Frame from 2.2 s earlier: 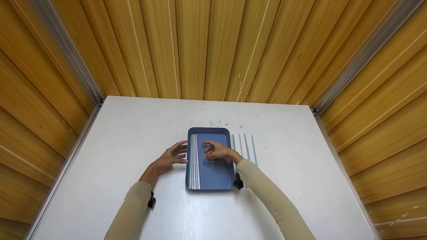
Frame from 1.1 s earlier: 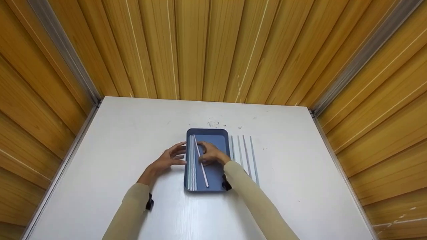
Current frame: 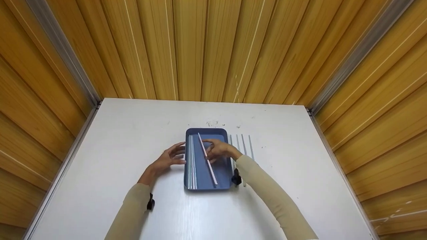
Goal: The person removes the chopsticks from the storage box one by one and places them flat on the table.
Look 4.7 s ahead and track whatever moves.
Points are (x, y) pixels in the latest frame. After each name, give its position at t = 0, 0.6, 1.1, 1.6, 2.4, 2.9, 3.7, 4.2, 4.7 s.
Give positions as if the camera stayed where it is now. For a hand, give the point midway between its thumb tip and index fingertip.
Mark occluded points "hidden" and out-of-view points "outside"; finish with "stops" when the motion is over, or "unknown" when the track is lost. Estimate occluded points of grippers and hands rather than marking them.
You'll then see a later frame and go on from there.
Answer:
pink chopstick: (207, 159) (222, 156) (232, 155) (240, 151) (255, 155) (261, 158) (262, 161) stops
right hand: (208, 152) (223, 148) (233, 146) (242, 143) (258, 148) (263, 151) (264, 156) (264, 155) (259, 148)

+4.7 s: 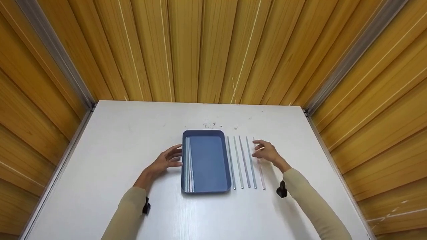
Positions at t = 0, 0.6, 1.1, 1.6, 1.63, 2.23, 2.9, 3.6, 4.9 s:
light blue chopstick: (191, 164) (191, 164) (191, 164) (191, 164) (191, 164) (194, 165) (195, 165) (201, 162) (213, 154)
right hand: (256, 150) (222, 144) (201, 153) (195, 157) (195, 157) (196, 158) (197, 158) (202, 156) (215, 148)

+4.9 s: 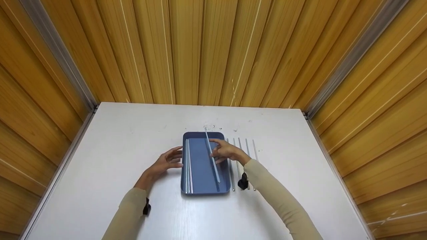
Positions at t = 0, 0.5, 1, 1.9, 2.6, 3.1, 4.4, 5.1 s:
light blue chopstick: (212, 155) (223, 154) (233, 152) (255, 157) (266, 161) (267, 165) stops
right hand: (214, 149) (225, 147) (235, 147) (258, 152) (269, 157) (269, 161) (260, 147) (226, 144)

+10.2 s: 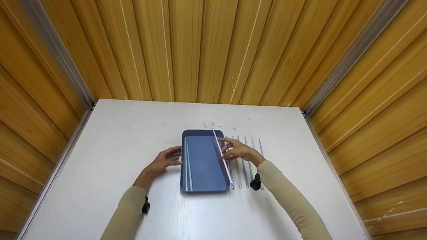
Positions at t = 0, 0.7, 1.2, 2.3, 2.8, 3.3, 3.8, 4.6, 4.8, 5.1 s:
pink chopstick: (222, 157) (239, 157) (249, 157) (269, 159) (271, 164) stops
right hand: (224, 151) (241, 150) (252, 152) (272, 154) (274, 160) (275, 161) (275, 162) (263, 148) (253, 145) (238, 143)

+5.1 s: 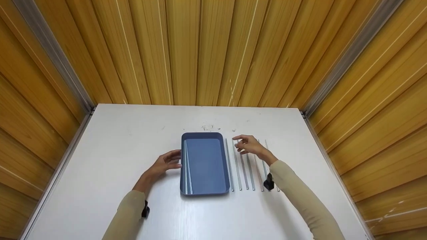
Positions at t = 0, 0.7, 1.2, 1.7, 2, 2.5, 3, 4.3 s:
light blue chopstick: (188, 167) (188, 167) (188, 167) (188, 167) (189, 167) (195, 166) (199, 163) (219, 159)
right hand: (237, 145) (202, 160) (196, 162) (193, 162) (192, 162) (195, 162) (200, 160) (220, 153)

